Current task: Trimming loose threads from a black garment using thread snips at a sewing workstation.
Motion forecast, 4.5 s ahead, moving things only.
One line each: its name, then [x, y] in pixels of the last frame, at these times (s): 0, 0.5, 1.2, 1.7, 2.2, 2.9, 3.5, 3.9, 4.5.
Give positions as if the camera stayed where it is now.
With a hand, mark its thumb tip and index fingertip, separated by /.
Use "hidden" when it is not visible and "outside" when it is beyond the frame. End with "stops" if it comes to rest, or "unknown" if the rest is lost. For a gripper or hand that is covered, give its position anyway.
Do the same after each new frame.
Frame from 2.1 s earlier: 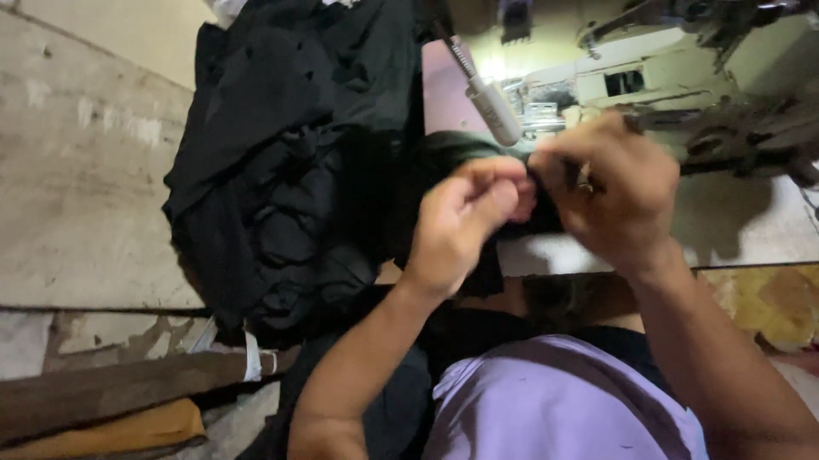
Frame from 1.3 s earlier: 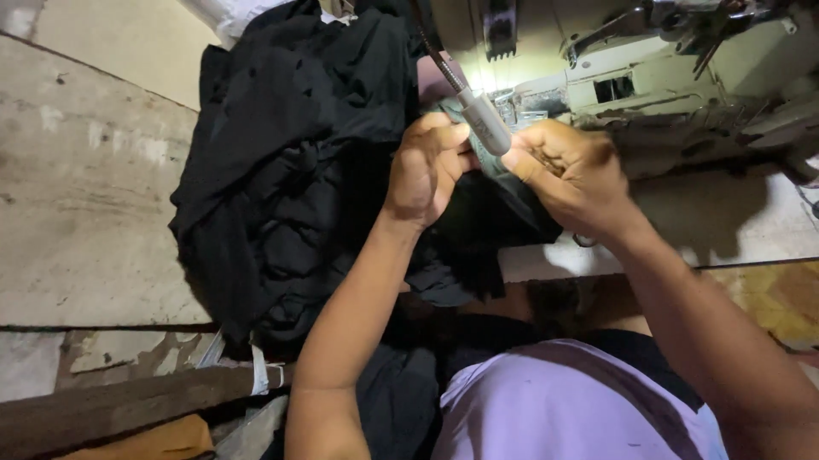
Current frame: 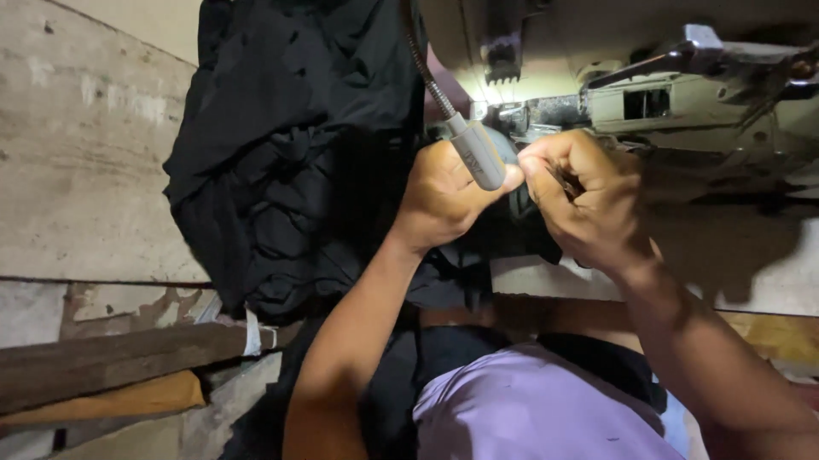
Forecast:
black garment: [493, 230] [494, 230] [484, 240] [482, 238] [478, 261] [487, 250] [486, 235] [481, 242] [476, 240]
thread snips: [563, 179] [568, 171] [553, 176] [566, 155] [569, 207] [596, 175] [639, 179] [565, 189] [553, 188]
left hand: [521, 170]/[505, 167] [511, 173]/[500, 150] [526, 181]/[501, 155] [490, 169]/[497, 175] [490, 183]/[493, 194] [482, 205]/[461, 196] [497, 171]/[509, 163] [503, 169]/[509, 166] [499, 168]/[512, 170]
right hand: [527, 155]/[522, 160] [522, 151]/[521, 163] [519, 158]/[519, 161] [529, 144]/[526, 161] [487, 215]/[522, 185] [559, 169]/[548, 169] [611, 147]/[606, 140] [543, 196]/[560, 194] [524, 171]/[548, 191]

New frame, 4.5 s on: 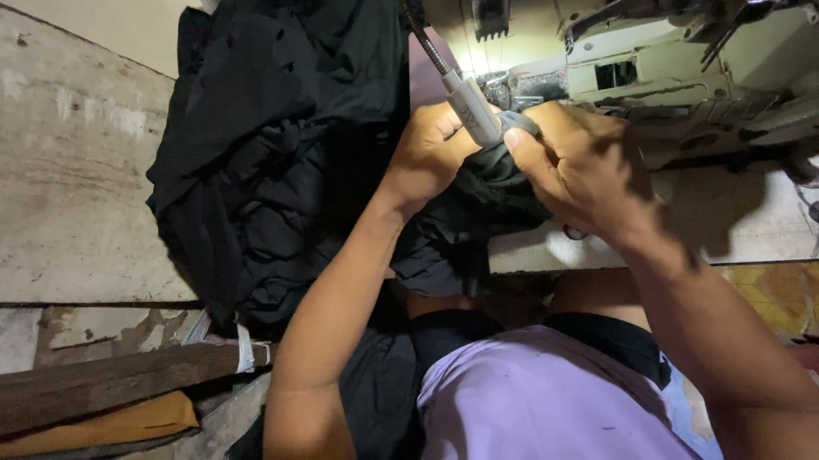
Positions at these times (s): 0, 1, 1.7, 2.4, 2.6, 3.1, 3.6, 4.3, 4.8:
thread snips: [545, 147] [563, 146] [558, 134] [556, 126] [566, 132] [559, 145] stops
left hand: [494, 129]/[505, 132] [490, 124]/[508, 127] [492, 121]/[510, 116] [488, 124]/[506, 119] [490, 125]/[510, 118] [508, 126]/[521, 117] [515, 127]/[522, 122] [524, 133]/[521, 117] [522, 133]/[520, 120]
right hand: [517, 132]/[540, 151] [525, 129]/[537, 144] [510, 138]/[526, 139] [517, 119]/[525, 127] [526, 141]/[537, 132] [527, 147]/[537, 144] stops

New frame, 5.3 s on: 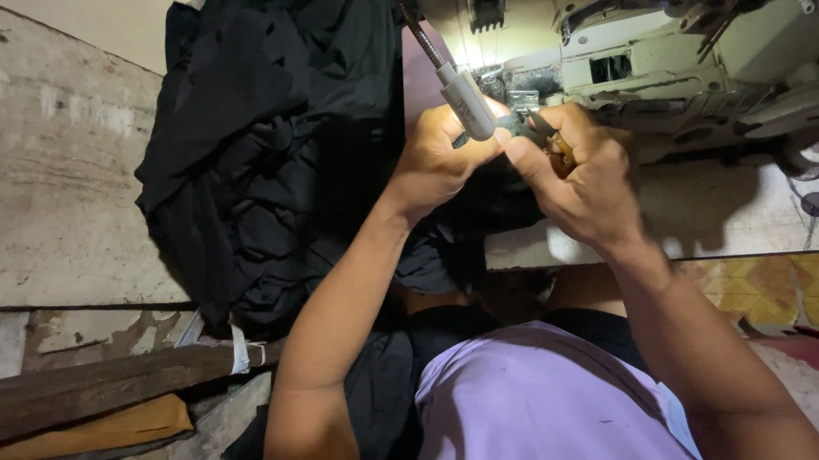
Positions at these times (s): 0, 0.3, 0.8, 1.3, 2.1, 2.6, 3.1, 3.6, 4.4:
black garment: [479, 207] [478, 206] [482, 200] [482, 203] [481, 208] [491, 200] [480, 194] [460, 184] [461, 199]
thread snips: [550, 141] [550, 135] [575, 126] [559, 151] [559, 143] [630, 127] [573, 140] [580, 131] [567, 137]
left hand: [510, 134]/[513, 121] [510, 135]/[516, 121] [508, 135]/[519, 115] [509, 138]/[524, 119] [514, 139]/[524, 122] [509, 139]/[507, 141] [497, 137]/[501, 134] [487, 107]/[475, 121] [482, 122]/[476, 131]
right hand: [513, 144]/[526, 142] [517, 135]/[523, 132] [571, 116]/[544, 129] [532, 152]/[540, 178] [539, 132]/[539, 141] [584, 122]/[595, 125] [529, 131]/[529, 141] [539, 111]/[524, 105] [526, 119]/[519, 131]

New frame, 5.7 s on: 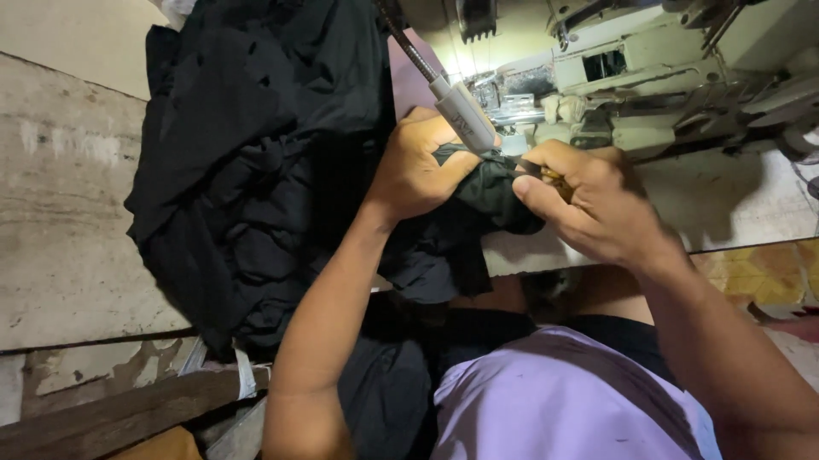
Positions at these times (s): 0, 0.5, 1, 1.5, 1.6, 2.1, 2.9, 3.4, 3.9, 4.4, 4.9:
black garment: [461, 220] [453, 223] [457, 217] [462, 208] [469, 212] [450, 201] [482, 217] [487, 214] [490, 211] [486, 210] [480, 211]
thread snips: [544, 174] [525, 163] [540, 155] [547, 182] [569, 192] [543, 195] [564, 151] [553, 148] [593, 107] [554, 147] [544, 142]
left hand: [475, 148]/[492, 148] [473, 146]/[484, 154] [475, 149]/[464, 157] [454, 138]/[449, 140] [446, 155]/[447, 157] [461, 256]/[457, 240] [489, 144]/[489, 169] [482, 132]/[499, 147] [494, 134]/[512, 148] [503, 125]/[506, 145] [502, 127]/[505, 139]
right hand: [519, 182]/[536, 200] [501, 162]/[541, 188] [501, 149]/[510, 162] [522, 179]/[530, 161] [539, 171]/[540, 171] [517, 180]/[519, 179] [509, 138]/[515, 149] [516, 151]/[525, 144] [554, 102]/[558, 128] [519, 159]/[527, 151] [521, 153]/[528, 152]

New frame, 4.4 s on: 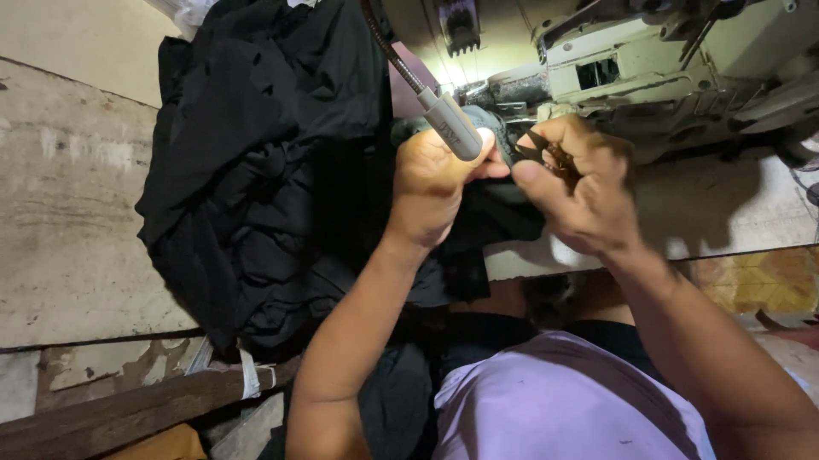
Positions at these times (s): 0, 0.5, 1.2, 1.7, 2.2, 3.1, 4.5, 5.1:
black garment: [479, 215] [474, 216] [478, 217] [473, 221] [470, 229] [468, 214] [473, 237] [478, 223]
thread snips: [545, 153] [534, 149] [547, 167] [534, 171] [524, 191] [496, 235] [545, 193] [550, 165]
left hand: [495, 132]/[499, 151] [494, 135]/[498, 146] [502, 143]/[504, 153] [494, 156]/[505, 162] [476, 161]/[476, 168] [478, 158]/[460, 121] [491, 175]/[481, 164] [470, 162]/[478, 188]
right hand: [512, 166]/[519, 158] [512, 159]/[520, 159] [517, 171]/[523, 159] [521, 179]/[524, 163] [502, 201]/[510, 189] [481, 228]/[484, 223] [503, 178]/[508, 176] [513, 162]/[513, 165]

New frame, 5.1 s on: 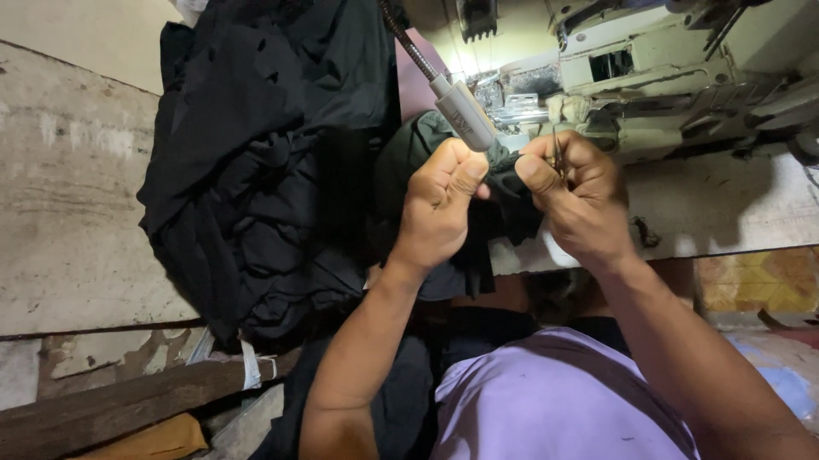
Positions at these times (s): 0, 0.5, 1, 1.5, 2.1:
black garment: [484, 217] [452, 197] [450, 189] [483, 209] [451, 213]
left hand: [478, 155]/[485, 181] [480, 402]/[546, 357] [497, 344]/[529, 328] [474, 183]/[490, 163] [433, 133]/[428, 122]
right hand: [521, 155]/[521, 158] [532, 150]/[533, 146] [534, 143]/[537, 142] [522, 166]/[525, 178] [506, 162]/[505, 165]

